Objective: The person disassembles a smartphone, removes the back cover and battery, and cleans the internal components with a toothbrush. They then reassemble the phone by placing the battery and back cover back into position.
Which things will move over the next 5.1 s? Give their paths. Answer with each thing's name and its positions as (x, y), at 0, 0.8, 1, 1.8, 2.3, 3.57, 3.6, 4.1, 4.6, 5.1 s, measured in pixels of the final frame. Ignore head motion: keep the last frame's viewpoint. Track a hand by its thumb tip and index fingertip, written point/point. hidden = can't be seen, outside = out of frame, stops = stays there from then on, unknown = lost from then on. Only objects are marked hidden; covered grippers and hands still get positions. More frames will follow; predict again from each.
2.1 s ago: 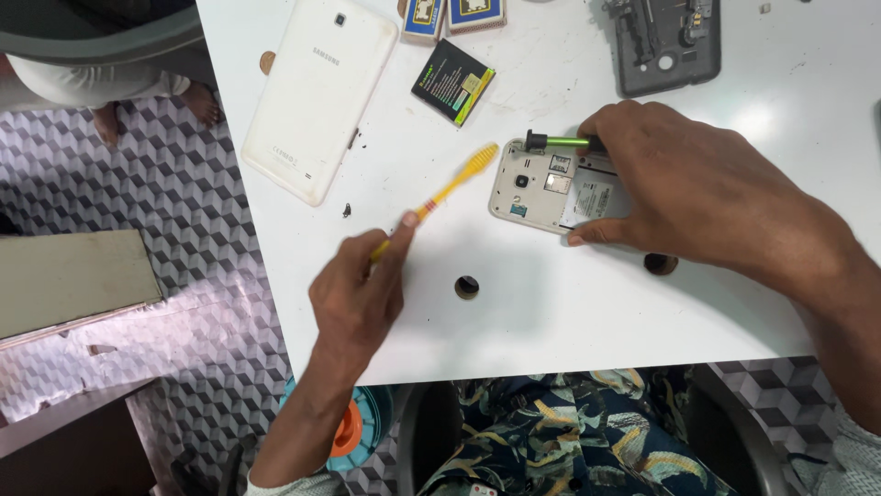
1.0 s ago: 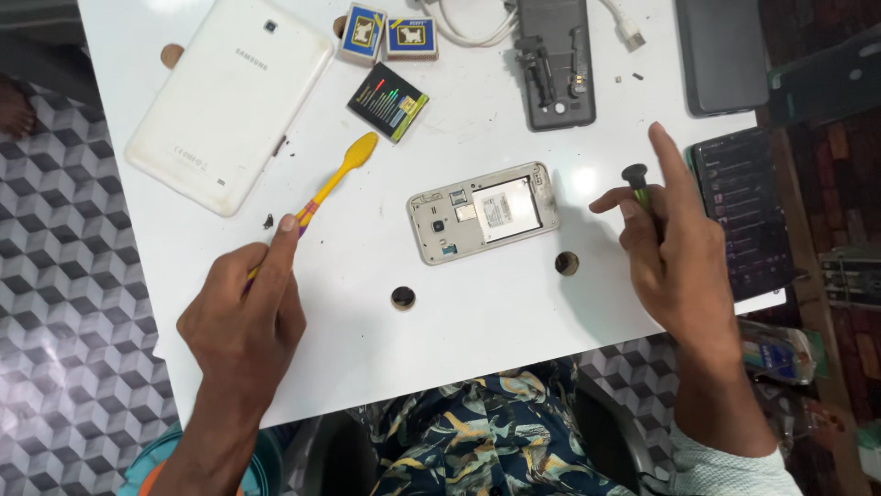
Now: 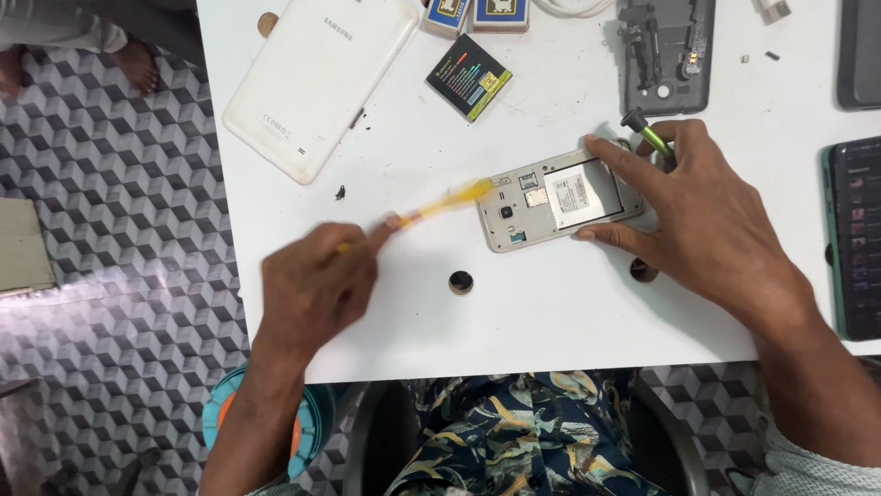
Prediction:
yellow and purple toothbrush: (410, 218) (351, 171) (333, 157) (472, 225) (452, 205) (513, 260) (516, 264) (469, 233) (507, 245) (470, 249)
green and black screwdriver: (663, 149) (619, 147) (626, 170) (624, 172) (624, 175) (623, 148) stops
opened silver smartphone: (559, 198) (525, 186) (520, 189) (521, 189) (519, 191) (512, 183) stops
left hand: (373, 252)/(389, 234) (325, 220)/(335, 183) (312, 220)/(317, 176) (449, 289)/(453, 233) (445, 284)/(450, 224) (471, 311)/(494, 268) (470, 314)/(493, 272) (441, 299)/(452, 250) (475, 302)/(490, 250) (440, 313)/(458, 269)
right hand: (587, 248)/(597, 150) (542, 266)/(593, 162) (557, 277)/(580, 161) (563, 272)/(581, 165) (557, 272)/(581, 169) (561, 262)/(595, 172) (561, 261)/(595, 171) (558, 263)/(598, 172) (558, 261)/(591, 172) (552, 258)/(592, 164)

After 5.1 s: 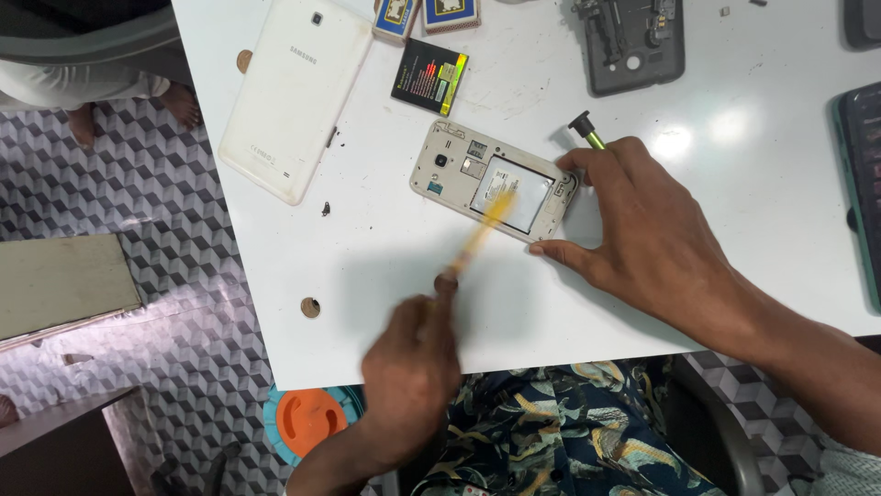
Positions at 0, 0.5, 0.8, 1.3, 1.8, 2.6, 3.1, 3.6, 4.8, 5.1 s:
yellow and purple toothbrush: (465, 254) (477, 245) (414, 224) (423, 198) (420, 237) (376, 88) (378, 101) stops
green and black screwdriver: (599, 145) (599, 147) (597, 148) (597, 145) (600, 149) (609, 139) (619, 160) (618, 163) (532, 189) (468, 196)
left hand: (435, 316)/(448, 273) (451, 302)/(460, 250) (396, 297)/(398, 245) (402, 278)/(401, 224) (386, 311)/(382, 255) (317, 186)/(293, 144) outside/(467, 494) outside/(482, 495) (490, 243)/(456, 150) (442, 182)/(420, 128)
right hand: (538, 257)/(572, 161) (540, 259)/(573, 164) (539, 258)/(572, 163) (540, 258)/(572, 165) (537, 257)/(573, 162) (560, 246)/(585, 145) (601, 188)/(601, 119) (601, 185)/(605, 104) (525, 209)/(528, 164) (478, 229)/(487, 172)

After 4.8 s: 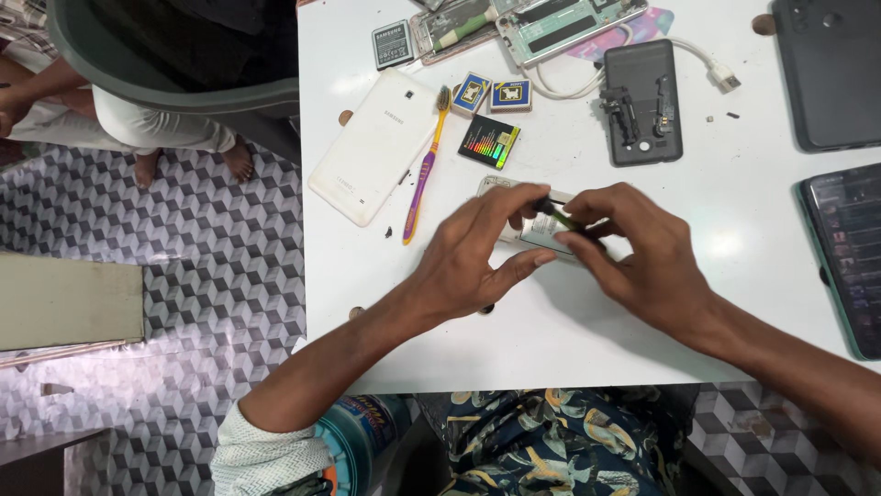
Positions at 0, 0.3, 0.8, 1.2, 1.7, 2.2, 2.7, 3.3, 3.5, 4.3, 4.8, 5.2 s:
green and black screwdriver: (573, 226) (520, 228) (503, 226) (408, 160) (435, 160) (425, 150) stops
opened silver smartphone: (548, 225) (548, 225) (548, 225) (535, 221) (534, 221) (543, 215) (551, 232) (530, 251) (548, 224) (557, 221) stops
black back cover with small parts: (643, 103) (643, 103) (643, 103) (643, 103) (643, 103) (643, 103) (643, 103) (643, 103) (643, 103) (643, 103) (667, 106) (669, 96)
left hand: (549, 251)/(535, 181) (501, 216)/(492, 174) (511, 248)/(485, 185) (432, 175)/(372, 147) (448, 181)/(403, 141) (441, 171)/(394, 139) (444, 165)/(397, 134) (440, 163)/(391, 132) stops
right hand: (565, 242)/(572, 206) (525, 255)/(537, 213) (522, 272)/(531, 232) (543, 275)/(573, 176) (560, 259)/(554, 187) (592, 208)/(619, 122) (559, 279)/(585, 199) (539, 295)/(550, 221) (554, 267)/(578, 193) (592, 208)/(617, 159) (625, 173)/(730, 67) (642, 150)/(732, 57)

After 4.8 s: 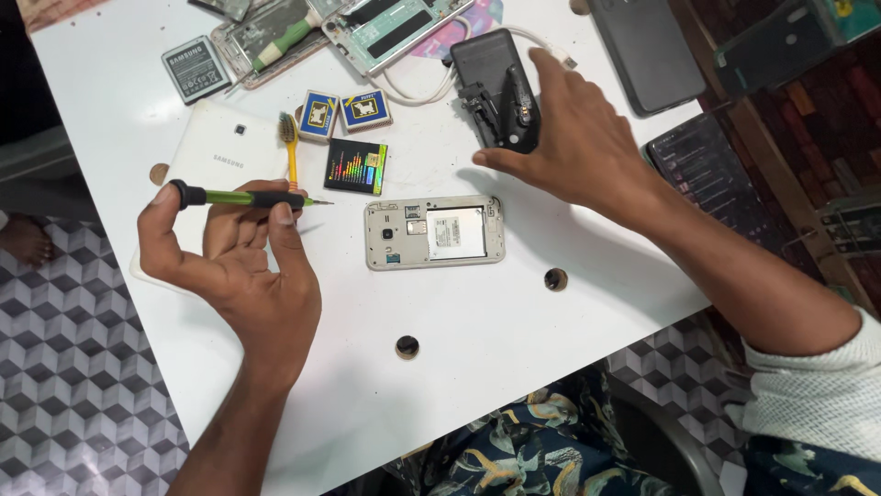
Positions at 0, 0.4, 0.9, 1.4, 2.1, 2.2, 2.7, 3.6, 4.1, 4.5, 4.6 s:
green and black screwdriver: (253, 198) (254, 199) (257, 195) (259, 194) (259, 191) (259, 191) (256, 183) (232, 185) (223, 205) (238, 228) (236, 229)
black back cover with small parts: (497, 94) (495, 82) (577, 20) (543, 72) (510, 94) (512, 95) (502, 103) stops
white USB cable: (443, 83) (443, 83) (443, 83) (443, 83) (443, 83) (443, 83) (443, 83) (443, 83) (443, 83) (422, 44) (419, 45)
left hand: (282, 210)/(189, 202) (285, 211)/(190, 200) (286, 206)/(194, 195) (286, 206)/(193, 192) (287, 207)/(197, 191) (287, 206)/(199, 190) (279, 201)/(190, 188) (268, 203)/(156, 183) (263, 212)/(144, 183) (274, 228)/(161, 197) (275, 229)/(163, 199)
right hand: (480, 166)/(539, 48) (487, 139)/(536, 39) (563, 66)/(621, 33) (552, 128)/(586, 100) (495, 153)/(541, 80) (490, 156)/(552, 61) (455, 337)/(447, 317) (462, 363)/(472, 318) (460, 213)/(456, 191) (407, 121)/(408, 79) (406, 119)/(410, 83)

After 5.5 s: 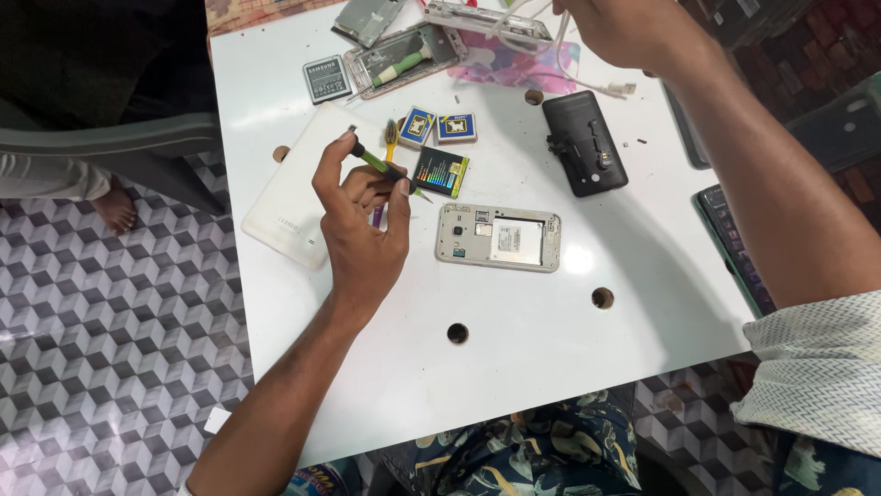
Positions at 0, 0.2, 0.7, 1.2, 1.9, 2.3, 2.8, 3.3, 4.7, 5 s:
green and black screwdriver: (388, 169) (390, 169) (386, 172) (400, 198) (382, 199) (375, 197) (369, 208) stops
opened silver smartphone: (498, 237) (498, 237) (498, 237) (498, 237) (494, 236) (489, 239) (487, 209) (489, 204) (503, 209) (494, 205)
black battery with green stripe: (440, 172) (440, 172) (440, 172) (431, 167) (428, 156) stops
white USB cable: (535, 55) (538, 48) (544, 94) (532, 83) stops
left hand: (401, 185)/(347, 138) (403, 184)/(350, 137) (395, 183)/(343, 136) (408, 212)/(387, 159) (396, 196)/(389, 174) (386, 198)/(380, 174) (438, 236)/(442, 201) (473, 277)/(454, 193) (468, 269)/(460, 202) (380, 177)/(368, 144)

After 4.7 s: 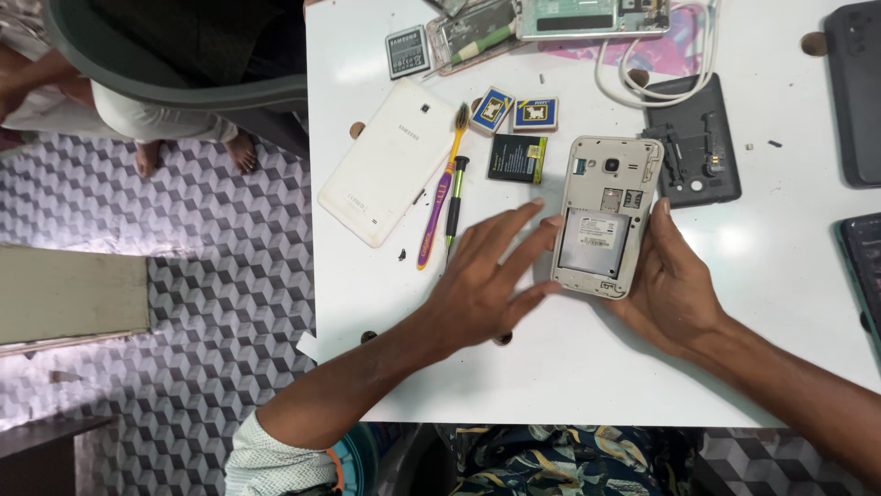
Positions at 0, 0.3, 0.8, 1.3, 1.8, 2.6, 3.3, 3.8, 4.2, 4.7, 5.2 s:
opened silver smartphone: (606, 216) (611, 215) (609, 216) (601, 216) (632, 203) (628, 208) (626, 210) (629, 209) (633, 210) (631, 206) (613, 198)
mint green phone chassis: (593, 15) (593, 15) (593, 15) (620, 11) (603, 16) (603, 16) outside (649, 2) (635, 21) stops
pinkish gray phone frame: (478, 36) (478, 36) (478, 36) (503, 24) (486, 20) (493, 19) outside outside (492, 8) (524, 96) (629, 195)
pale green screwdriver with white cap: (482, 44) (482, 44) (503, 41) (552, 65) (603, 102) stops
left hand: (553, 289)/(553, 220) (472, 180)/(463, 147) (462, 56)/(461, 41) (486, 74)/(481, 63) (496, 64)/(500, 55) (467, 48)/(460, 37) (444, 4)/outside (454, 20)/outside (422, 21)/(445, 1) (468, 125)/(467, 93) (614, 289)/(619, 229)
right hand: (664, 201)/(589, 190) (665, 197)/(580, 186) (664, 198)/(579, 186) (654, 198)/(570, 190) (687, 191)/(593, 174) (683, 193)/(592, 178) (682, 197)/(590, 182) (684, 197)/(595, 179) (689, 197)/(599, 178) (694, 195)/(598, 174) (696, 195)/(587, 180)

